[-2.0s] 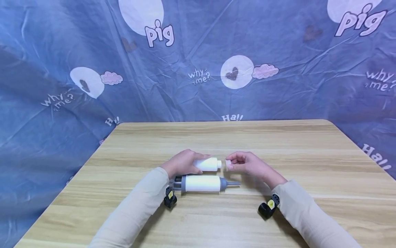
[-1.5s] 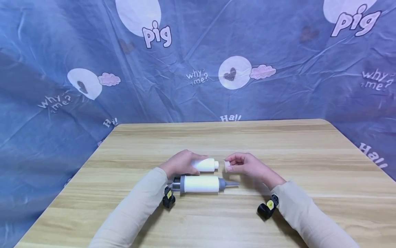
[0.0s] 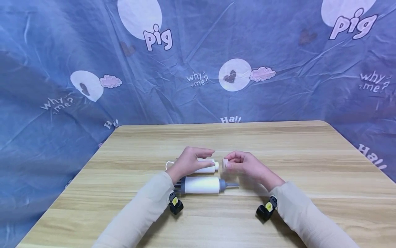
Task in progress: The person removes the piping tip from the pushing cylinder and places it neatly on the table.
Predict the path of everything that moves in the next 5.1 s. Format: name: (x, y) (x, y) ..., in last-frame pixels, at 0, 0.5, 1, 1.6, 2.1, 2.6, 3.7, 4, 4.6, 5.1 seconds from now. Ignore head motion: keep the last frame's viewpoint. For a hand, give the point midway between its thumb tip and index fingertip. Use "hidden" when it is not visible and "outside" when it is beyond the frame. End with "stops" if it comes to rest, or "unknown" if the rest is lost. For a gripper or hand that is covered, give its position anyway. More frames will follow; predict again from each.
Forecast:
pink screw ring: (225, 164) (224, 159) (222, 160) (220, 159) (218, 157) (218, 158) (222, 164) stops
thin pink piping tip: hidden hidden hidden hidden (225, 161) (224, 160) (216, 162) stops
left hand: (218, 159) (223, 160) (225, 160) (224, 160) (221, 158) (221, 159) (225, 164) stops

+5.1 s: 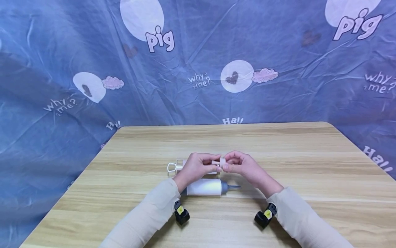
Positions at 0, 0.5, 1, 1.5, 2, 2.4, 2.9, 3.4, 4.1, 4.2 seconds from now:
pink screw ring: (223, 163) (225, 163) (229, 164) (237, 163) (247, 160) (260, 161) (270, 160) (278, 162) (280, 167) (280, 167)
thin pink piping tip: (217, 163) (218, 164) (221, 163) (224, 163) (229, 160) (235, 160) (251, 161) (261, 162) (266, 168) (266, 168)
left hand: (226, 163) (228, 164) (227, 164) (229, 164) (233, 163) (239, 162) (254, 165) (264, 166) (267, 170) (267, 170)
right hand: (227, 166) (229, 166) (233, 166) (241, 164) (253, 160) (267, 160) (275, 160) (282, 160) (283, 167) (283, 166)

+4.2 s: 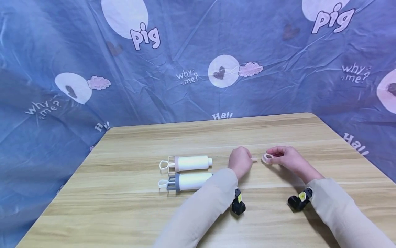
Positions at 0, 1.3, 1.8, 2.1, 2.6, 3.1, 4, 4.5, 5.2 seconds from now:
left hand: (256, 162) (253, 164) (257, 156) (251, 153) (250, 154) (222, 164) (204, 181) (206, 182) (206, 184)
right hand: (271, 158) (270, 159) (272, 153) (271, 147) (258, 144) (241, 147) (226, 158) (226, 160) (226, 163)

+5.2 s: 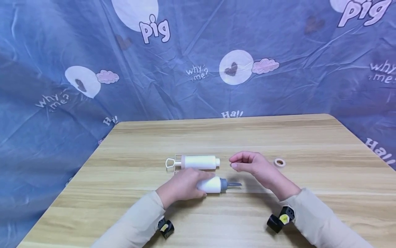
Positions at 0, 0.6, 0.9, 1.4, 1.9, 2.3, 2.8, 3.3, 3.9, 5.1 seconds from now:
white piping cylinder with grey nozzle: (207, 185) (208, 181) (209, 180) (209, 179) (208, 179) (208, 180) (209, 180) (208, 178) stops
left hand: (214, 187) (217, 183) (218, 181) (218, 180) (217, 180) (217, 181) (216, 181) (216, 179) stops
right hand: (235, 165) (233, 172) (229, 176) (229, 177) (228, 178) (228, 179) (226, 179) (228, 175) stops

